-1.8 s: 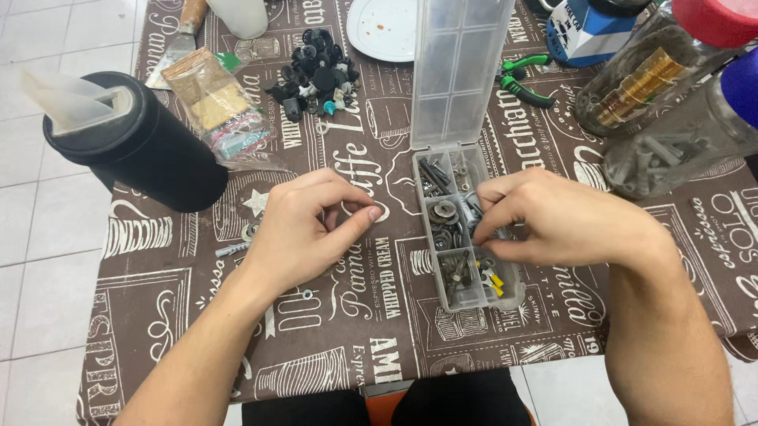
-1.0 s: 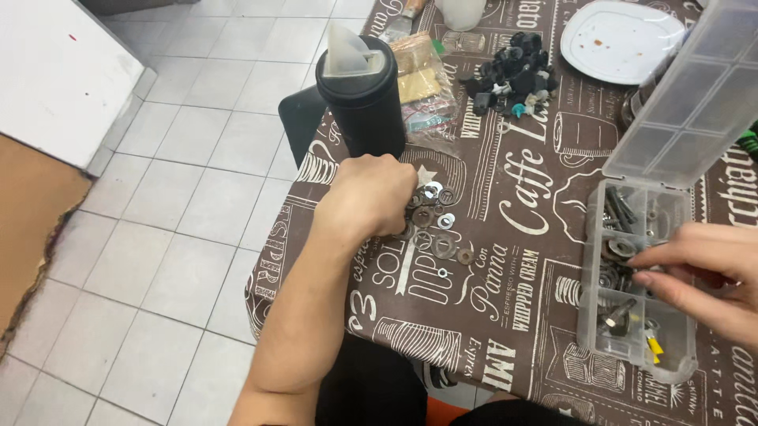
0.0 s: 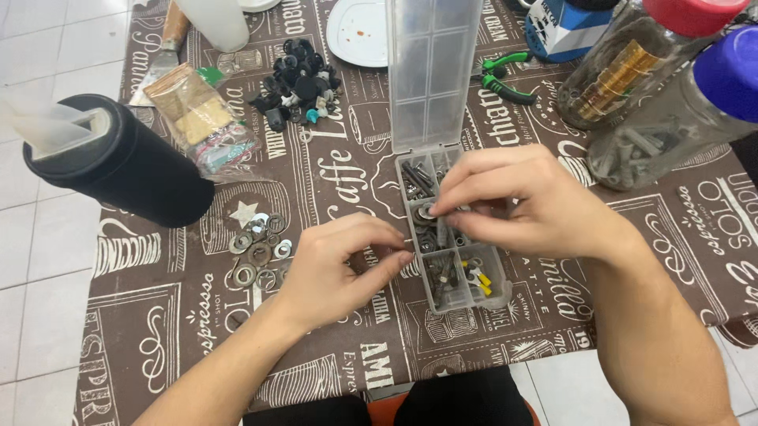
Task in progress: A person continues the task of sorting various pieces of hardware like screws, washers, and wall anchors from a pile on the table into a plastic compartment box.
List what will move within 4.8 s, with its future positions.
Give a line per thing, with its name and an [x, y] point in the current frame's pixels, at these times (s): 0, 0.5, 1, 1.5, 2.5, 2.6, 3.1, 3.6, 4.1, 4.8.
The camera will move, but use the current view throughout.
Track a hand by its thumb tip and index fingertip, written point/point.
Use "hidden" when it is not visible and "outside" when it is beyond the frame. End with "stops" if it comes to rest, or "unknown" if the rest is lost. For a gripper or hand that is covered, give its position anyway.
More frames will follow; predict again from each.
gray metal washer: hidden hidden hidden hidden [297, 229] [337, 217] [404, 220] [431, 208] stops
left hand: [409, 261]/[403, 254] [402, 260]/[394, 258] [395, 252]/[387, 250] [292, 245]/[299, 241] [292, 246]/[274, 240] [326, 232]/[318, 224] [395, 241]/[395, 233] [367, 221]/[368, 217] [292, 201]/[294, 203] [263, 226]/[276, 232]
right hand: [450, 220]/[436, 220] [460, 214]/[445, 203] [460, 210]/[449, 204] [439, 214]/[437, 209] [426, 238]/[419, 232] [421, 248]/[410, 231] [419, 223]/[417, 224] [453, 222]/[457, 226] [445, 211]/[431, 206] [442, 217]/[427, 214]

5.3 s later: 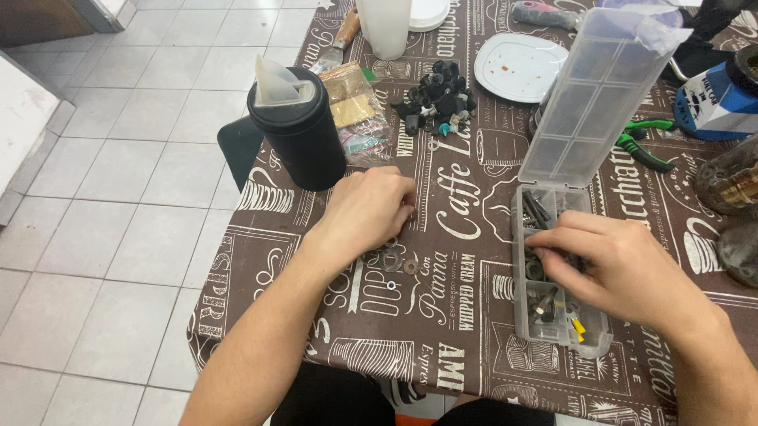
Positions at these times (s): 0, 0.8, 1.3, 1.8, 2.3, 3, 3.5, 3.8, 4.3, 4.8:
flat metal washer: hidden hidden hidden hidden hidden hidden [525, 256] [543, 245] stops
left hand: [409, 211]/[403, 212] [485, 236]/[485, 230] [479, 230]/[474, 227] [446, 195]/[439, 196] [382, 233]/[389, 237] [404, 226]/[406, 229] [520, 267]/[517, 260] [485, 235]/[478, 237] stops
right hand: [547, 260]/[531, 253] [570, 229]/[555, 216] [570, 262]/[534, 259] [549, 278]/[538, 289] [559, 277]/[531, 275] [556, 257]/[535, 247] [538, 266]/[532, 256] [557, 265]/[553, 261] [556, 269]/[570, 275] [548, 280]/[564, 277]

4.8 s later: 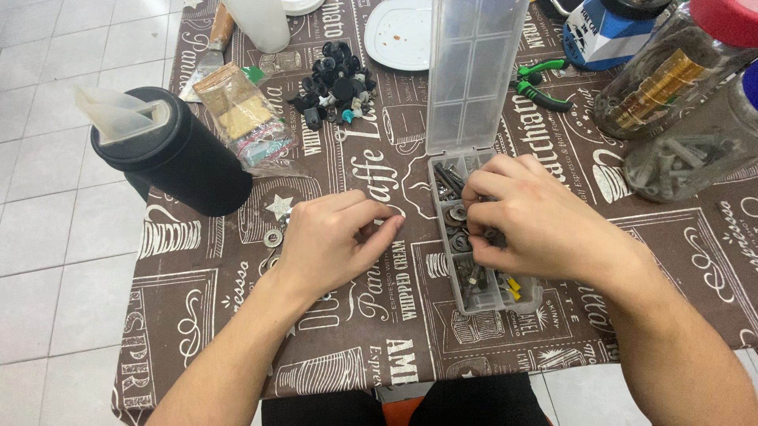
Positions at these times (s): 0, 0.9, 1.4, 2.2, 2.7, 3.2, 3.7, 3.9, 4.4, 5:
left hand: [399, 222]/[391, 224] [310, 241]/[323, 232] [314, 243]/[322, 247] [394, 223]/[394, 224] [397, 232]/[396, 229] [310, 250]/[315, 236] [282, 256]/[297, 249] [297, 241]/[300, 245] [317, 242]/[313, 240] [422, 235]/[427, 233]
right hand: [472, 248]/[486, 241] [468, 231]/[472, 224] [467, 234]/[470, 226] [479, 227]/[465, 220] [467, 241]/[458, 239] [470, 237]/[458, 233] [460, 242]/[459, 240] [460, 243]/[459, 240] [459, 244]/[457, 240] [441, 243]/[435, 232]

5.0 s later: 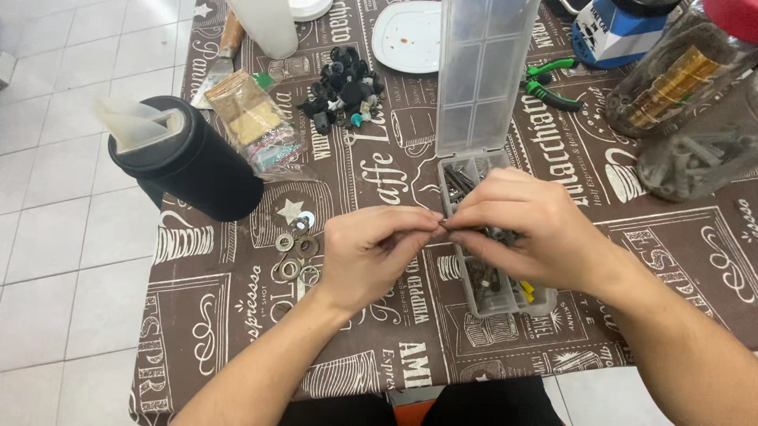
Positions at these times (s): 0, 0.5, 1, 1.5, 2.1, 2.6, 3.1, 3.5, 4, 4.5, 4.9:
shiny silver washer: [303, 221] [303, 221] [303, 221] [303, 221] [303, 221] [308, 216] [345, 207] [383, 198] [442, 226] [476, 202] [472, 208]
dull metal washer: [443, 222] [472, 212] [472, 210] [472, 210] [472, 210] hidden hidden hidden hidden hidden hidden
left hand: [434, 235]/[439, 233] [381, 201]/[371, 197] [355, 186]/[339, 196] [357, 187]/[337, 198] [278, 242]/[274, 239] [307, 225]/[288, 224] [320, 229]/[335, 226] [377, 205]/[383, 197] [432, 248]/[433, 235] [419, 230]/[415, 230] [418, 228]/[410, 230]
right hand: [453, 243]/[447, 232] [483, 214]/[481, 208] [495, 211]/[477, 203] [494, 210]/[479, 207] [486, 210]/[473, 212] [474, 221]/[472, 217] [475, 222]/[474, 216] [472, 228]/[470, 219] [463, 237]/[457, 221] [492, 210]/[485, 202] [490, 216]/[487, 211]

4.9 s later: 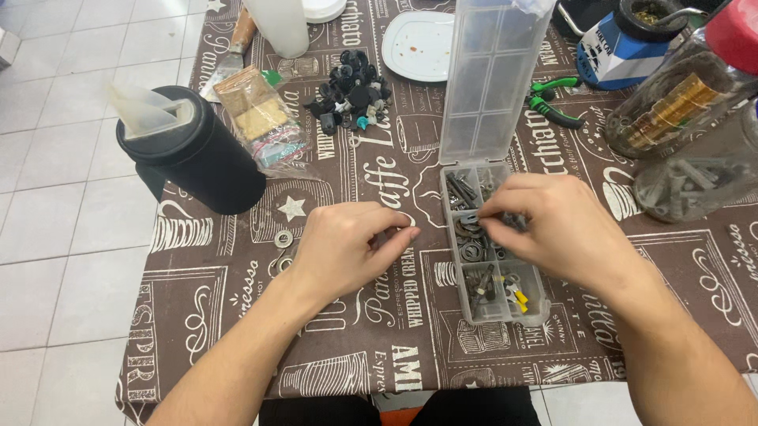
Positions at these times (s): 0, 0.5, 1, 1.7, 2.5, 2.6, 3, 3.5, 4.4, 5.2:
thick steel washer: [283, 239] [283, 239] [283, 239] [365, 229] [466, 218] stops
small silver washer: [330, 252] [330, 252] [330, 252] hidden hidden hidden hidden hidden [418, 253] [514, 155]
left hand: [415, 236]/[407, 237] [335, 220]/[332, 230] [263, 261]/[276, 234] [370, 218]/[363, 214] [415, 246]/[406, 233] [415, 247]/[403, 234] [350, 227]/[351, 230] [327, 287]/[348, 263] [415, 267]/[420, 260] [428, 235]/[428, 235]
right hand: [486, 228]/[483, 223] [485, 235]/[475, 228] [468, 246]/[463, 248] [458, 261]/[453, 237] [480, 229]/[480, 227] [485, 229]/[480, 223] [491, 226]/[476, 222] [485, 229]/[474, 230] [464, 239]/[462, 229] [535, 165]/[520, 161]

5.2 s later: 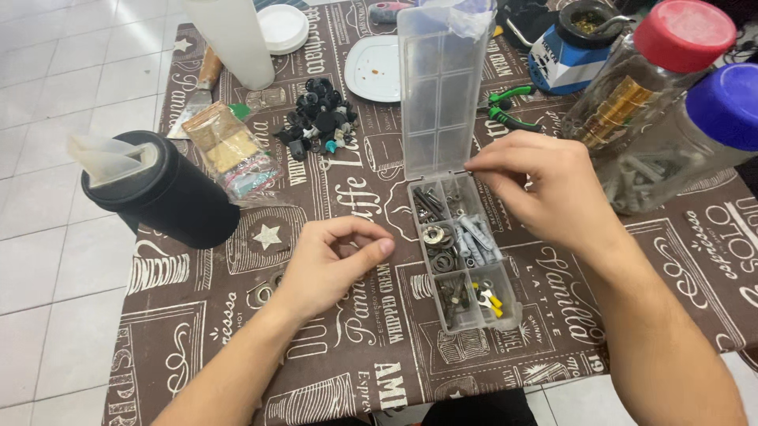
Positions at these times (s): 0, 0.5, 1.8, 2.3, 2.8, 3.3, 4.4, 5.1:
small rusty brown washer: [328, 295] [328, 295] hidden hidden [330, 293] [377, 267] [440, 247] hidden
wide dull gray washer: [307, 300] [307, 300] [403, 258] [437, 254] [439, 258] hidden hidden hidden
left hand: [392, 251]/[393, 251] [350, 229]/[349, 227] [404, 270]/[394, 264] [369, 257]/[366, 259] [304, 328]/[316, 297] [373, 279]/[366, 268] [332, 305]/[342, 266] [397, 281]/[401, 273]
right hand: [483, 176]/[468, 173] [476, 192]/[462, 185] [416, 272]/[407, 256] [443, 262]/[437, 259] [443, 252]/[442, 248] [426, 280]/[415, 263] [448, 240]/[443, 234] [408, 279]/[401, 262]

